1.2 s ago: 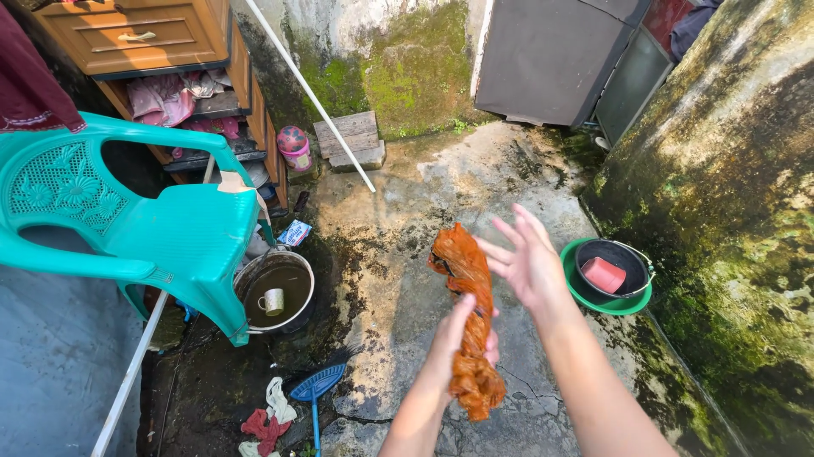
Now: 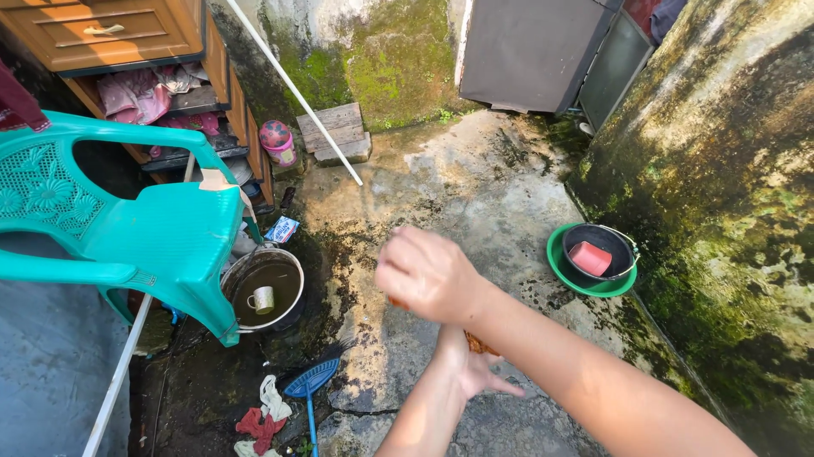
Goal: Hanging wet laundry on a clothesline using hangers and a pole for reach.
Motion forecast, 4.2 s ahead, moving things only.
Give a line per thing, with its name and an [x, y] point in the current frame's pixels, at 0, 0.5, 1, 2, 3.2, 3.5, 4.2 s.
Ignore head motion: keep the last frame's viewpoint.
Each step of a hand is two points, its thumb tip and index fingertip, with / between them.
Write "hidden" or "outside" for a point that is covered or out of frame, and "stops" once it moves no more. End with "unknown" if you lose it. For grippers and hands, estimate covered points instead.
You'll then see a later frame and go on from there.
orange patterned batik garment: [473, 340] [506, 293] [517, 330] hidden [477, 259] [472, 272] [513, 290]
left hand: [462, 295]/[498, 305] [489, 274]/[480, 269] [593, 411]/[592, 409] [548, 348]/[545, 345] [467, 237]/[446, 228] [454, 214]/[447, 227] [422, 248]/[414, 245]
right hand: [382, 268]/[398, 276] [562, 230]/[561, 266] [457, 251]/[489, 281] [431, 279]/[452, 296] [503, 212]/[493, 218] [531, 204]/[526, 205] [573, 187]/[561, 193]

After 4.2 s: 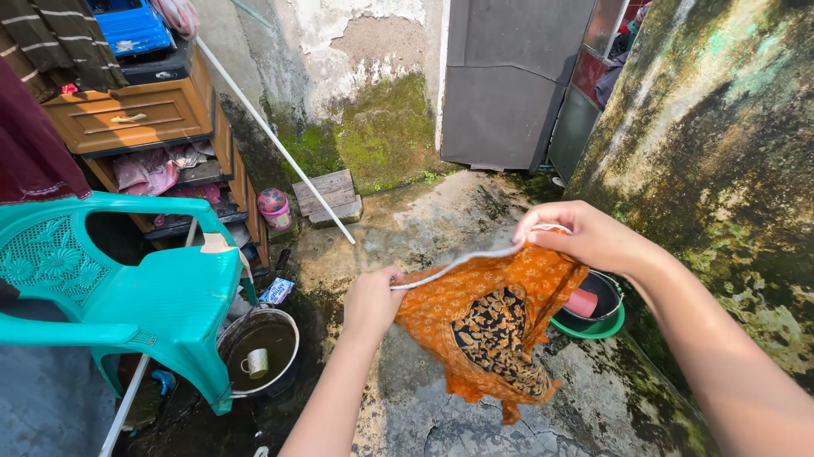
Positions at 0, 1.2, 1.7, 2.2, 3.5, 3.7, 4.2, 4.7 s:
orange patterned batik garment: [490, 324] [472, 324] [469, 344] [516, 92] [435, 205] [444, 367] [438, 341] [346, 230]
left hand: [409, 288]/[402, 285] [364, 268]/[360, 245] [345, 268]/[352, 264] [322, 192]/[331, 119] [303, 300]/[324, 289] [294, 308]/[298, 322] [328, 204]/[342, 206] [362, 236]/[329, 170]
right hand: [532, 229]/[523, 234] [621, 264]/[633, 263] [630, 259]/[624, 261] [775, 124]/[749, 96] [652, 333]/[596, 304] [640, 310]/[615, 312] [595, 316]/[560, 320] [344, 103]/[348, 125]

